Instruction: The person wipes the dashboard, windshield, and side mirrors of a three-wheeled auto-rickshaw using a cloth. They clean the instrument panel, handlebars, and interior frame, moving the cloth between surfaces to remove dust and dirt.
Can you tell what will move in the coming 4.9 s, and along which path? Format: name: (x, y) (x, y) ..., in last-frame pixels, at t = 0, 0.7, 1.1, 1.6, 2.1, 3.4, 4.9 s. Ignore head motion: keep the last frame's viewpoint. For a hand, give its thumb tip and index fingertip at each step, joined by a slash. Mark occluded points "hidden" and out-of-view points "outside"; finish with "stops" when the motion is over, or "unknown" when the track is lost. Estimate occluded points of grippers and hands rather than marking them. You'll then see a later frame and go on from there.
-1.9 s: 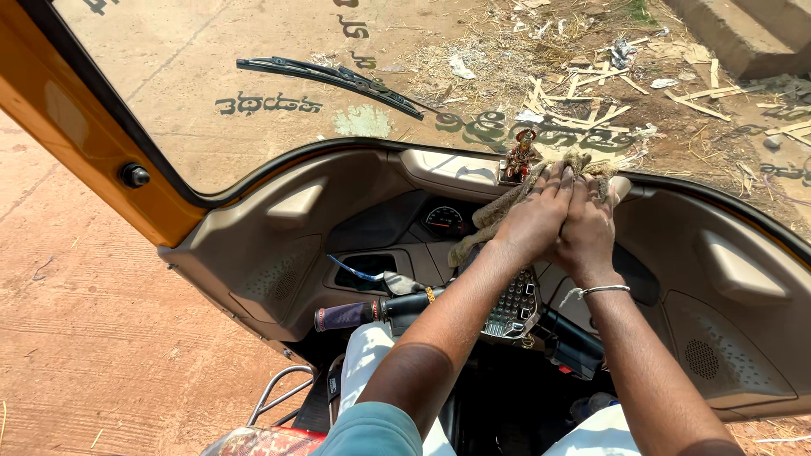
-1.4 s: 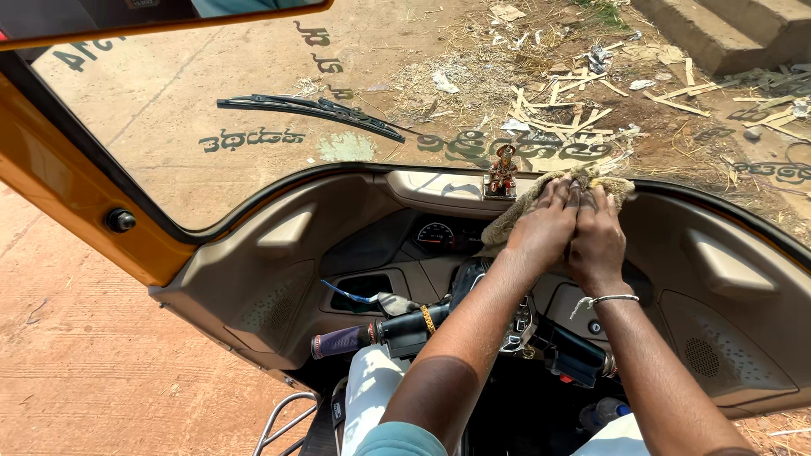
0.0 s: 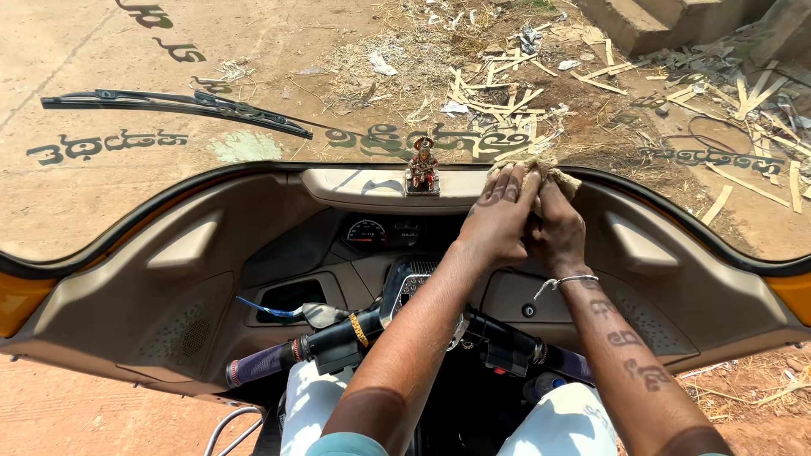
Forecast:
beige cleaning cloth: (532, 177) (601, 204) (590, 222) (574, 213) (556, 248) (538, 270) (504, 271)
left hand: (519, 248)/(535, 175) (509, 247)/(538, 186) (512, 242)/(533, 177) (523, 240)/(538, 178) (518, 241)/(531, 177) (507, 212)/(519, 202) (512, 191)/(515, 189)
right hand: (532, 211)/(540, 180) (551, 233)/(607, 190) (594, 255)/(610, 203) (561, 238)/(563, 200) (545, 254)/(552, 252) (548, 267)/(553, 266) (507, 284)/(513, 280)

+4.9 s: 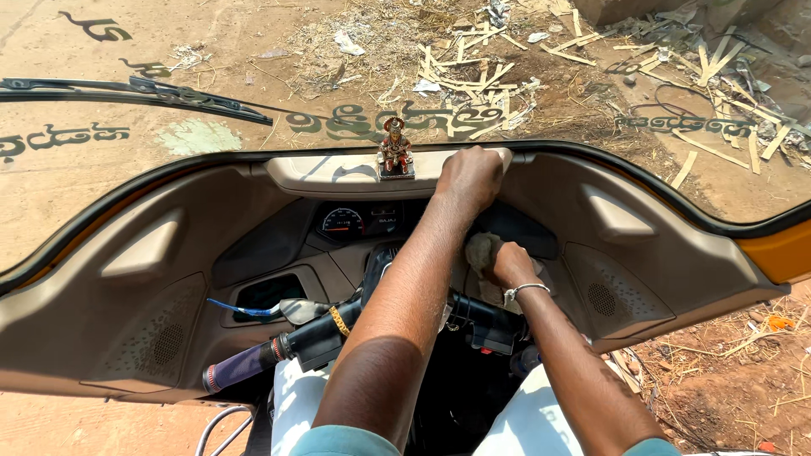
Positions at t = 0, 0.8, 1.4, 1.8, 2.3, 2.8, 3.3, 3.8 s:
beige cleaning cloth: (487, 253) (452, 248) (413, 226) (402, 230) (339, 237) (313, 218) (343, 215) (332, 212)
left hand: (493, 171)/(496, 169) (448, 242)/(453, 235) (390, 242)/(386, 232) (369, 227)/(375, 222) (345, 244)/(330, 236) (342, 223)/(301, 203) (359, 227)/(338, 211) (339, 237)/(328, 238)
right hand: (490, 266)/(495, 261) (458, 237)/(460, 229) (422, 227)/(430, 222) (399, 236)/(396, 234) (353, 228)/(350, 219) (366, 245)/(372, 227) (371, 227)/(374, 222) (348, 248)/(358, 240)

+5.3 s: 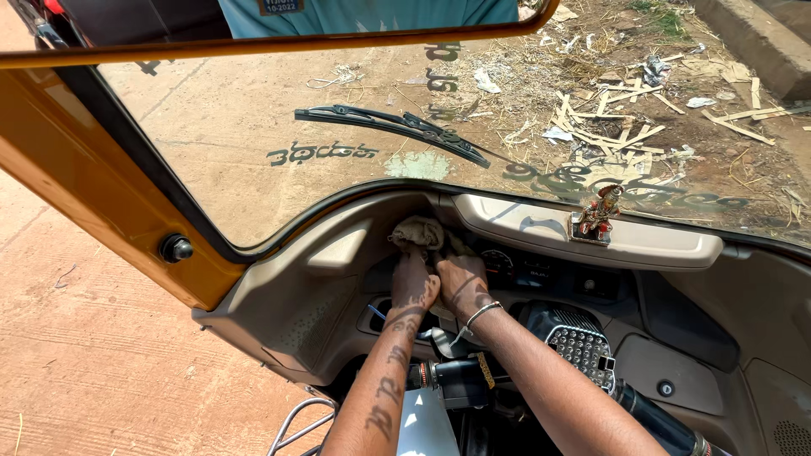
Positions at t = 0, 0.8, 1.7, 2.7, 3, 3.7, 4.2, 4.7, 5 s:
beige cleaning cloth: (419, 236) (412, 234) (407, 249) (379, 272) (401, 285) (379, 313) (369, 326) (338, 274) (315, 247)
left hand: (427, 272)/(414, 249) (425, 274)/(421, 235) (421, 283)/(417, 242) (389, 301)/(379, 279) (399, 297)/(391, 287) (361, 311)/(359, 300) (360, 341)/(352, 340) (342, 283)/(336, 275) (340, 268)/(312, 232)
right hand: (442, 277)/(446, 277) (435, 270)/(432, 265) (431, 282)/(430, 273) (393, 289)/(387, 274) (402, 288)/(396, 271) (367, 283)/(363, 284) (359, 300)/(373, 307) (343, 302)/(363, 253) (336, 265)/(354, 227)

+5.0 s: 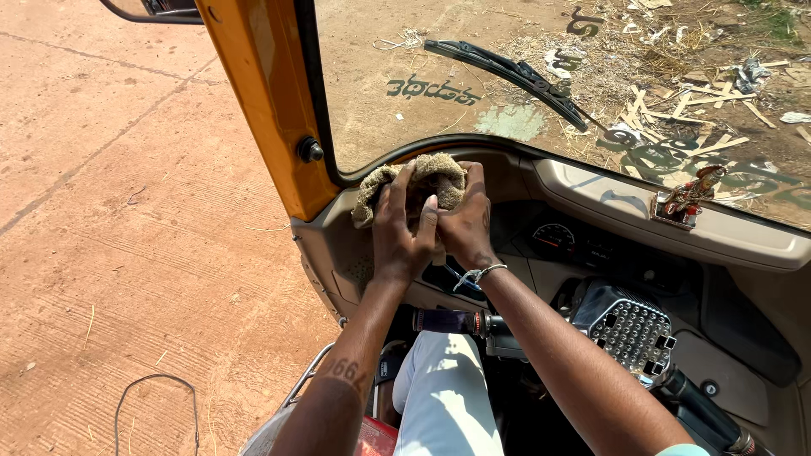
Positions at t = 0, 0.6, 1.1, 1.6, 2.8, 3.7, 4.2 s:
beige cleaning cloth: (412, 181) (379, 173) (373, 180) (379, 169) (403, 168) (315, 180) (368, 61)
left hand: (433, 204)/(413, 167) (407, 219)/(385, 189) (416, 231)/(382, 183) (417, 214)/(380, 168) (446, 197)/(388, 163) (382, 228)/(276, 176) (395, 190)/(270, 94)
right hand: (427, 202)/(448, 172) (393, 218)/(399, 165) (395, 238)/(393, 185) (400, 222)/(394, 178) (428, 209)/(429, 164) (343, 193)/(358, 144) (338, 147)/(362, 57)

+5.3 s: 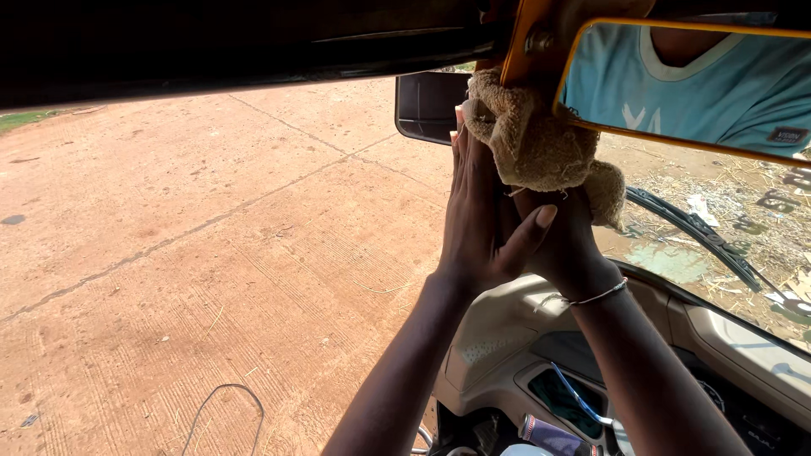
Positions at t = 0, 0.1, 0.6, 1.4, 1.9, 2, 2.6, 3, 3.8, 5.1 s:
beige cleaning cloth: (539, 142) (537, 143) (521, 137) (531, 147) (506, 201) (531, 163) (516, 201) (470, 250) (458, 308) (441, 327)
left hand: (544, 218)/(476, 133) (541, 227)/(475, 142) (535, 219)/(473, 139) (538, 232)/(458, 135) (530, 258)/(492, 185) (539, 234)/(482, 149) (529, 260)/(477, 177) (454, 273)/(459, 246) (467, 329)/(465, 309) (425, 326)/(436, 321)
right hand: (490, 200)/(489, 155) (487, 209)/(486, 160) (484, 207)/(490, 184) (465, 214)/(465, 145) (475, 260)/(470, 231) (478, 240)/(477, 198) (474, 259)/(471, 220) (437, 281)/(435, 263) (460, 334)/(451, 304) (436, 368)/(434, 354)

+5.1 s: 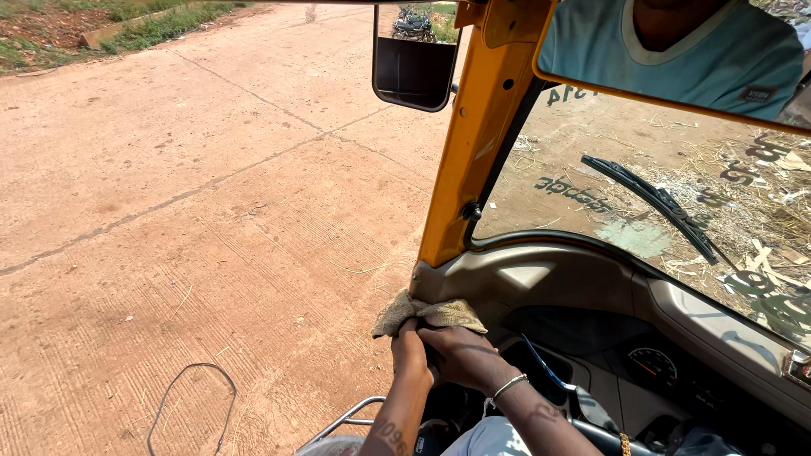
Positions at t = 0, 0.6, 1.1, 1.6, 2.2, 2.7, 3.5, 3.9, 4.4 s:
beige cleaning cloth: (428, 315) (429, 335) (415, 322) (426, 327) (426, 320) (427, 332) (454, 324) (460, 361) (482, 360)
left hand: (412, 314)/(422, 309) (415, 336)/(431, 336) (403, 328)/(416, 329) (409, 335)/(423, 333) (412, 328)/(425, 329) (416, 338)/(428, 335) (444, 336)/(454, 336) (448, 355)/(450, 352) (495, 369)/(498, 366)
right hand: (424, 357)/(422, 343) (421, 358)/(417, 346) (404, 344)/(405, 339) (409, 344)/(417, 340) (414, 338)/(422, 335) (419, 347)/(424, 344) (452, 338)/(458, 335) (447, 387)/(455, 374) (476, 384)/(496, 369)

